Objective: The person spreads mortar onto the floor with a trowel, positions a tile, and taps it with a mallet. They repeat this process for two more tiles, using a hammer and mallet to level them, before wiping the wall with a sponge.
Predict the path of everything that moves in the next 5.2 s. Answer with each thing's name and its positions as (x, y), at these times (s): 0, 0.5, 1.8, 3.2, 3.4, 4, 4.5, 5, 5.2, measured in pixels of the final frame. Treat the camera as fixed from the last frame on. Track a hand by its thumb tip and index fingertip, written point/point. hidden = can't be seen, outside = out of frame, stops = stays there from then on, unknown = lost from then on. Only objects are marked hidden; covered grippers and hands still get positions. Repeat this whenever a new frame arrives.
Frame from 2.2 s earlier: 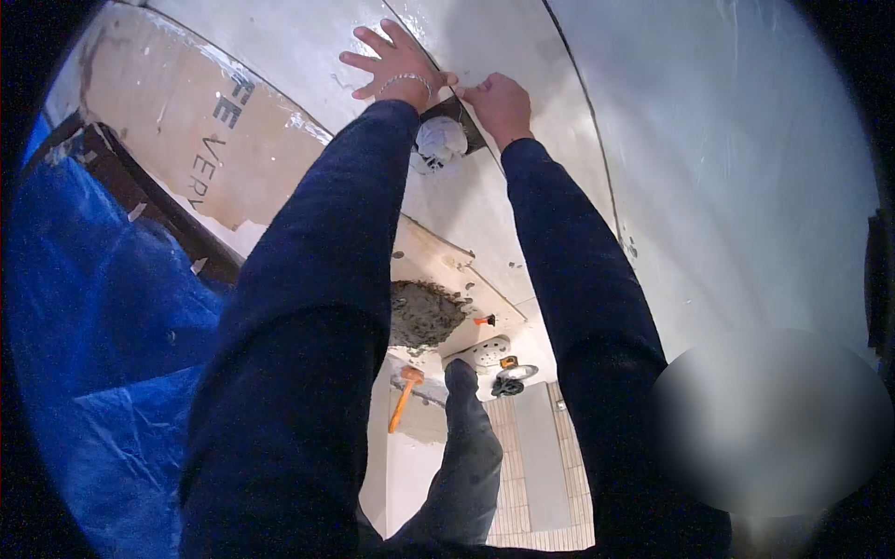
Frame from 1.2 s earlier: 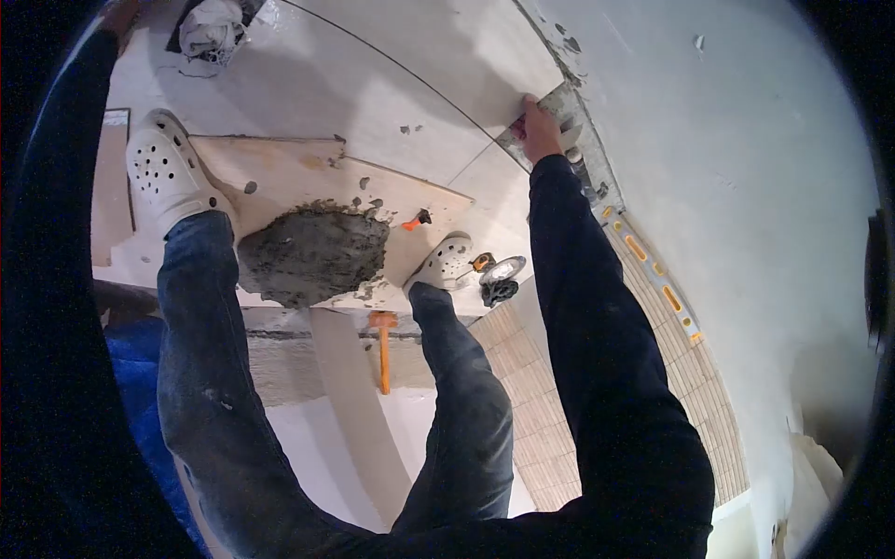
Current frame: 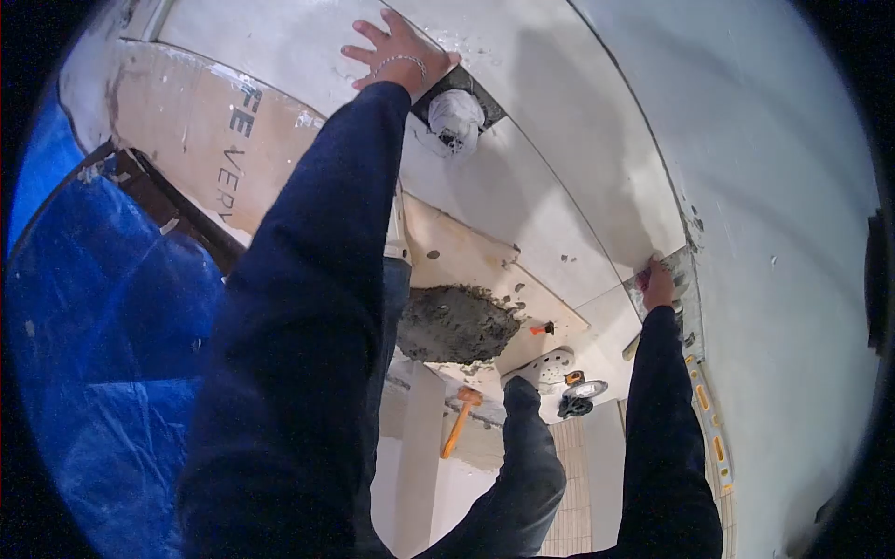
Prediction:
left hand: (452, 56)/(383, 14) (321, 151)/(296, 121) (333, 430)/(326, 408) (320, 172)/(293, 145) (399, 92)/(355, 60) (471, 55)/(388, 32) (601, 167)/(613, 142) (665, 217)/(675, 204) (668, 219)/(676, 205)

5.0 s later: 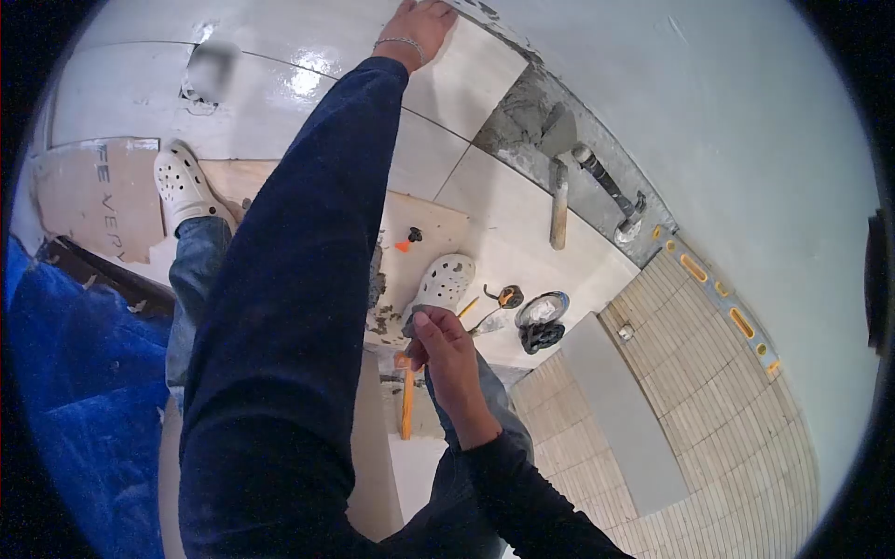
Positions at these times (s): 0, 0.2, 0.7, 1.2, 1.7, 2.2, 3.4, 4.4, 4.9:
wooden-handled trowel: (559, 170) (559, 170) (558, 169) (559, 139) (536, 111) (533, 116) (567, 167) hidden hidden
left hand: (440, 29)/(452, 14) (445, 29)/(454, 15) (444, 25)/(460, 13) (432, 28)/(453, 11) (433, 31)/(456, 12) (434, 33)/(459, 13) (335, 338)/(352, 301) (41, 332)/(40, 311) (55, 372)/(68, 361)
right hand: (422, 315)/(415, 316) (428, 314)/(421, 312) (558, 215)/(568, 204) (576, 179)/(585, 168) (552, 152)/(556, 138) (541, 153)/(548, 142) (528, 221)/(546, 208) unknown

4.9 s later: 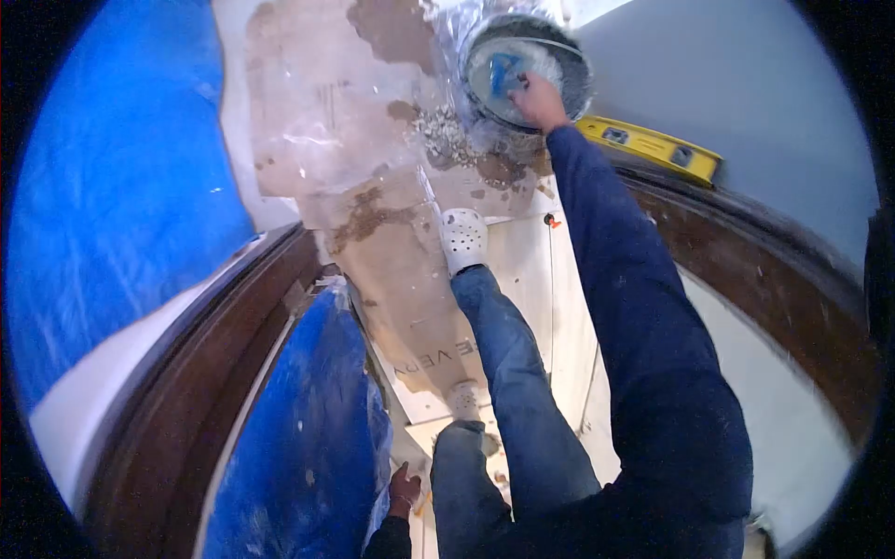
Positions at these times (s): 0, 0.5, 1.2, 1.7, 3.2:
blue sponge: (503, 73) (512, 71) (526, 68) (607, 242) (580, 445)
left hand: (418, 476)/(405, 462) (400, 485)/(392, 470) (403, 413)/(394, 397) (380, 391)/(370, 368) (694, 458)/(716, 463)
right hand: (513, 98)/(525, 75) (497, 94)/(506, 94) (517, 72)/(521, 65) (610, 239)/(642, 211) (582, 444)/(579, 442)

